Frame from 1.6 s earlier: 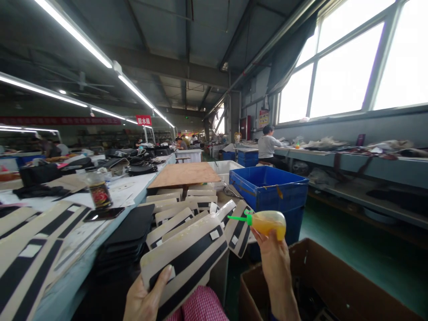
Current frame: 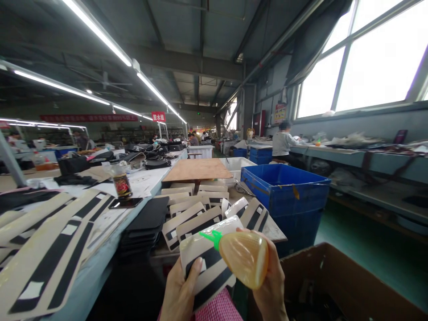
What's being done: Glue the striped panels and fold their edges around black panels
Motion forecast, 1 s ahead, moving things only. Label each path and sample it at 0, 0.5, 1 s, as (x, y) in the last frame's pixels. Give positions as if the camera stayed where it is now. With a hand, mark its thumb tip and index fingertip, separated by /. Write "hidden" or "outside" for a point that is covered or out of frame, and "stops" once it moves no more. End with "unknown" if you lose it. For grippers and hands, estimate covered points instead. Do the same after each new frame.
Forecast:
yellow glue bottle with green nozzle: (242, 255) (237, 269) (235, 259)
right hand: (237, 255)/(248, 233) (235, 274)/(242, 241) (233, 259)/(239, 235)

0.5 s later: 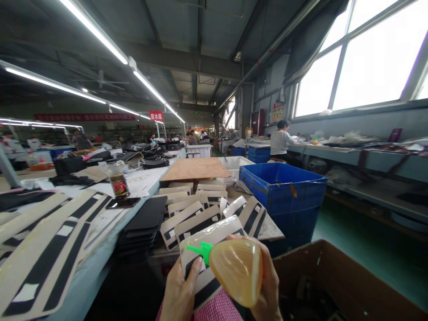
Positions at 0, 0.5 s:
yellow glue bottle with green nozzle: (234, 267) (233, 258)
right hand: (232, 273)/(240, 240) (230, 258)/(237, 234)

